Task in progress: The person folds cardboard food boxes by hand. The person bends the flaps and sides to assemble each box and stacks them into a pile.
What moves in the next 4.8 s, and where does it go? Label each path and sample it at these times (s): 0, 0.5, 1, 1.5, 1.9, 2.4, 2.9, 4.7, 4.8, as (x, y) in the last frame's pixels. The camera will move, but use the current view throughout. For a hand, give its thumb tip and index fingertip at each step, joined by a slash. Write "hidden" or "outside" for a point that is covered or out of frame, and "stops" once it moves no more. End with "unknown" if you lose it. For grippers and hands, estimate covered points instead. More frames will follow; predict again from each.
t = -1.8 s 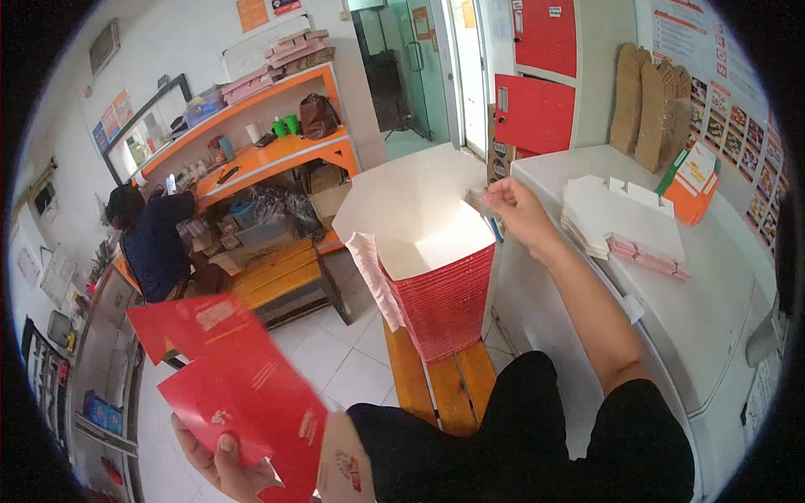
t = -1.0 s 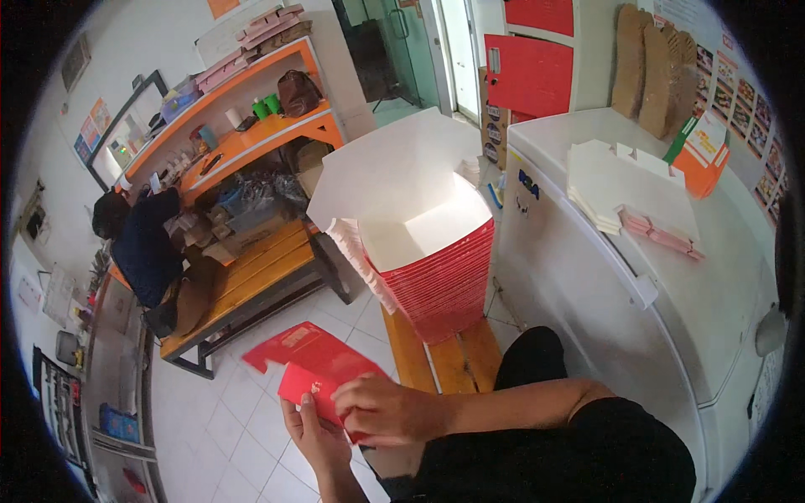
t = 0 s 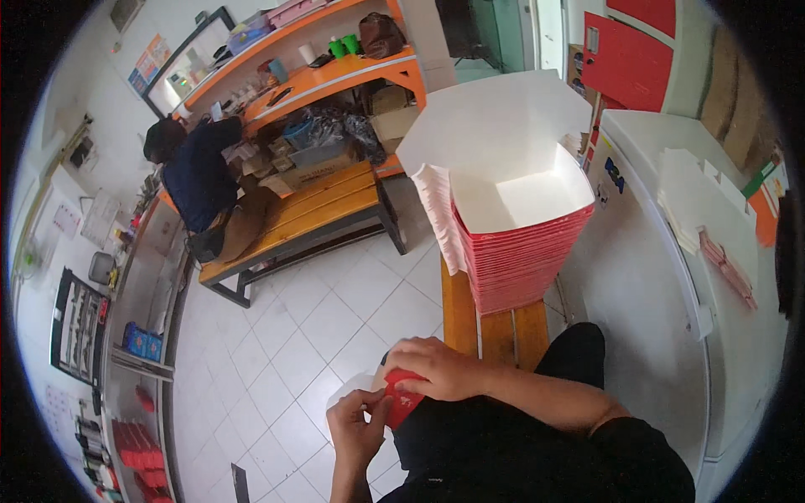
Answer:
red and white cardboard food box: (396, 394) (384, 366) (384, 365) (361, 381) (370, 347) (396, 390) (393, 367) (510, 155) (507, 155)
left hand: (384, 398)/(381, 398) (417, 431)/(414, 434) (361, 381)/(367, 361) (384, 369)/(386, 351) (393, 368)/(392, 356) (375, 399)/(365, 374) (409, 398)/(381, 367) (483, 250)/(471, 205) (484, 247)/(470, 195)
right hand: (397, 383)/(390, 370) (410, 317)/(412, 303) (397, 398)/(373, 366) (409, 381)/(387, 363) (398, 377)/(380, 344) (414, 376)/(403, 355) (412, 399)/(426, 392) (566, 157)/(565, 131) (565, 160)/(564, 131)

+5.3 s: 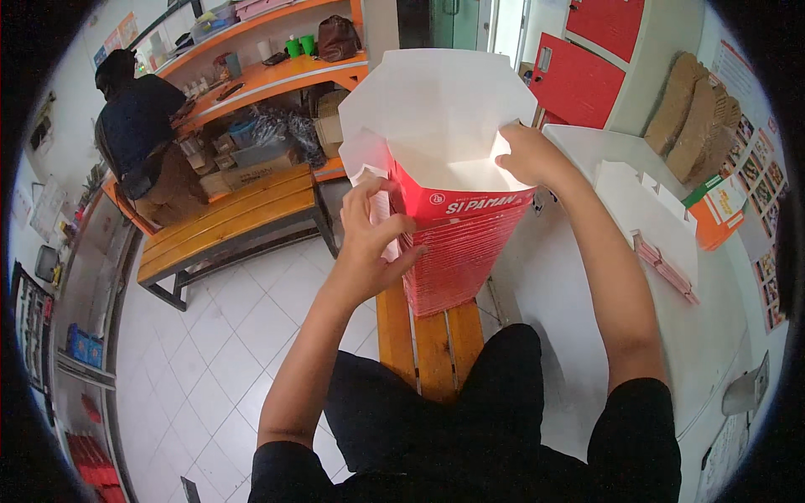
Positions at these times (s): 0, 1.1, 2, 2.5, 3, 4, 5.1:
red and white cardboard food box: (648, 216) (648, 216) (648, 216) (643, 217) (382, 136) (338, 360) (351, 386)
left hand: (418, 251)/(410, 229) (416, 250)/(422, 206) (424, 258)/(422, 209) outside (557, 382)/(570, 336) (334, 349)/(342, 342) (353, 387)/(351, 380)
right hand: (500, 161)/(502, 135) (438, 145)/(436, 93) (665, 257)/(660, 214) (692, 264)/(684, 253) (606, 169)/(612, 137) (353, 376)/(360, 365) (373, 377)/(368, 368)

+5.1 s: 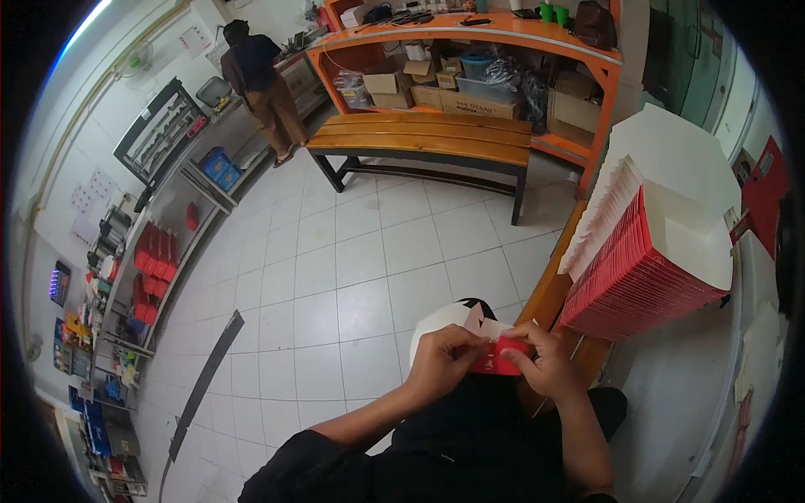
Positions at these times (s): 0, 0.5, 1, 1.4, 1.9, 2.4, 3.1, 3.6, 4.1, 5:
red and white cardboard food box: (484, 346) (490, 311) (509, 310) (494, 323) (480, 318) (491, 368) (644, 285) (747, 254) (704, 175) (704, 221)
left hand: (484, 348)/(487, 341) (484, 380)/(494, 374) (474, 313)/(481, 299) (463, 314)/(475, 304) (462, 322)/(461, 313) (472, 370)/(467, 340) (489, 287)/(494, 221) (686, 326)/(741, 241) (627, 252)/(628, 200) (625, 255)/(645, 229)
right hand: (507, 352)/(508, 340) (551, 307)/(562, 286) (511, 374)/(503, 340) (493, 370)/(489, 333) (519, 337)/(526, 298) (492, 361)/(493, 343) (628, 377)/(655, 331) (751, 214)/(771, 189) (706, 232)/(720, 220) (705, 224)/(710, 218)

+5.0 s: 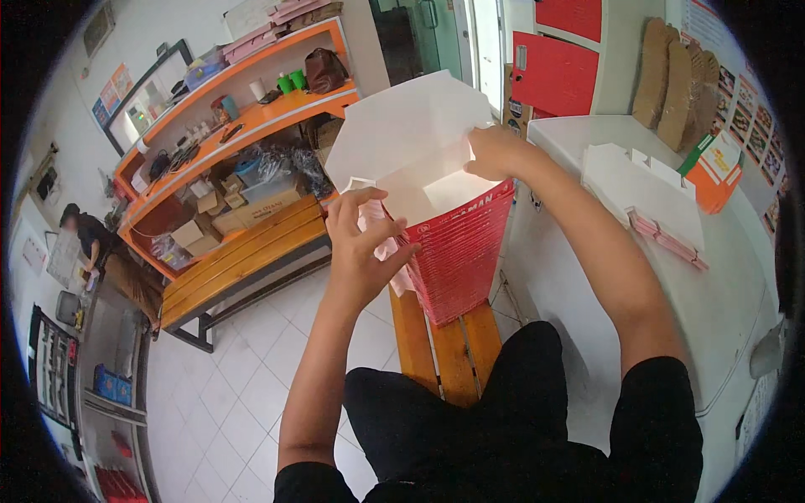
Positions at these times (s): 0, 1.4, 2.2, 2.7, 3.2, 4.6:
red and white cardboard food box: (644, 195) (644, 195) (639, 195) (311, 233) (340, 364) (375, 378)
left hand: (407, 249)/(399, 222) (424, 248)/(402, 195) (427, 244)/(396, 192) (374, 349)/(337, 284) (287, 383)/(297, 367) (372, 390)/(366, 385)
right hand: (475, 160)/(478, 151) (690, 259)/(679, 214) (687, 214)/(684, 213) (381, 355)/(382, 340) (347, 435)/(342, 420) (379, 384)/(368, 371)

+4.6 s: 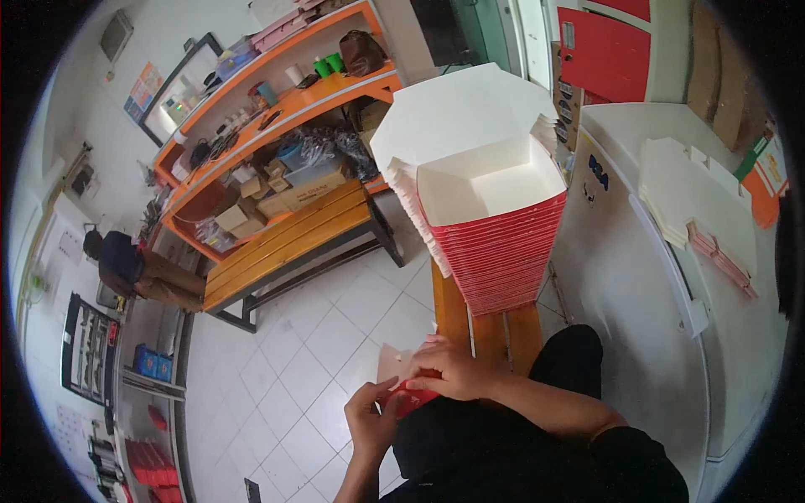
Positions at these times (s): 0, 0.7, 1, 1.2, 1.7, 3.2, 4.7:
red and white cardboard food box: (407, 380) (402, 356) (352, 389) (380, 377) (429, 391) (400, 328) (480, 137)
left hand: (403, 394)/(397, 388) (371, 369)/(375, 358) (375, 380)/(388, 375) (389, 375)/(401, 365) (412, 415)/(414, 402) (363, 389)/(328, 367) (454, 235)/(430, 206)
right hand: (410, 390)/(399, 376) (418, 398)/(398, 374) (407, 398)/(382, 373) (407, 389)/(387, 364) (434, 385)/(427, 362) (459, 399)/(473, 363) (544, 135)/(545, 127)

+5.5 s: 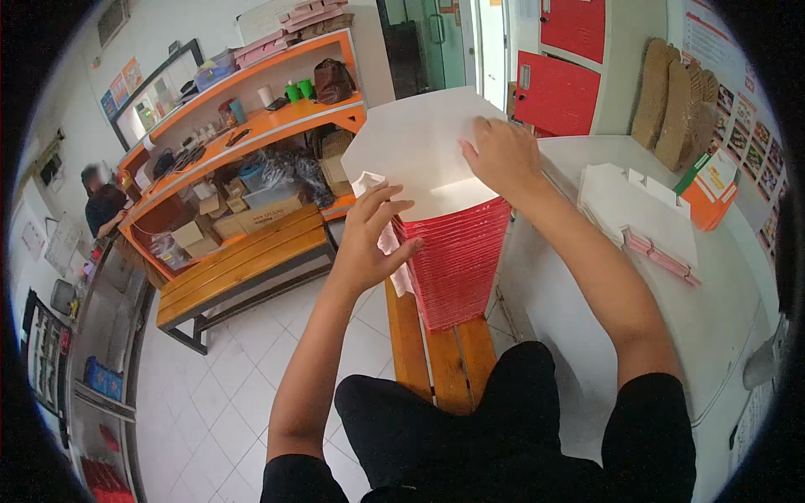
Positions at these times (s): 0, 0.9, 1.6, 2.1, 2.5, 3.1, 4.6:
red and white cardboard food box: (639, 214) (639, 214) (631, 106) (301, 344) (313, 376) (338, 377) (349, 399)
left hand: (419, 245)/(411, 208) (413, 253)/(392, 227) (431, 350)/(381, 320) (308, 374)/(309, 363) (314, 374)/(319, 365) (333, 379)/(349, 374) (360, 413)/(354, 400)
right hand: (458, 149)/(477, 135) (676, 267)/(669, 238) (698, 113)/(694, 118) (355, 418)/(348, 405) (357, 394)/(354, 382) (370, 396)/(372, 388) (366, 392)/(358, 378)

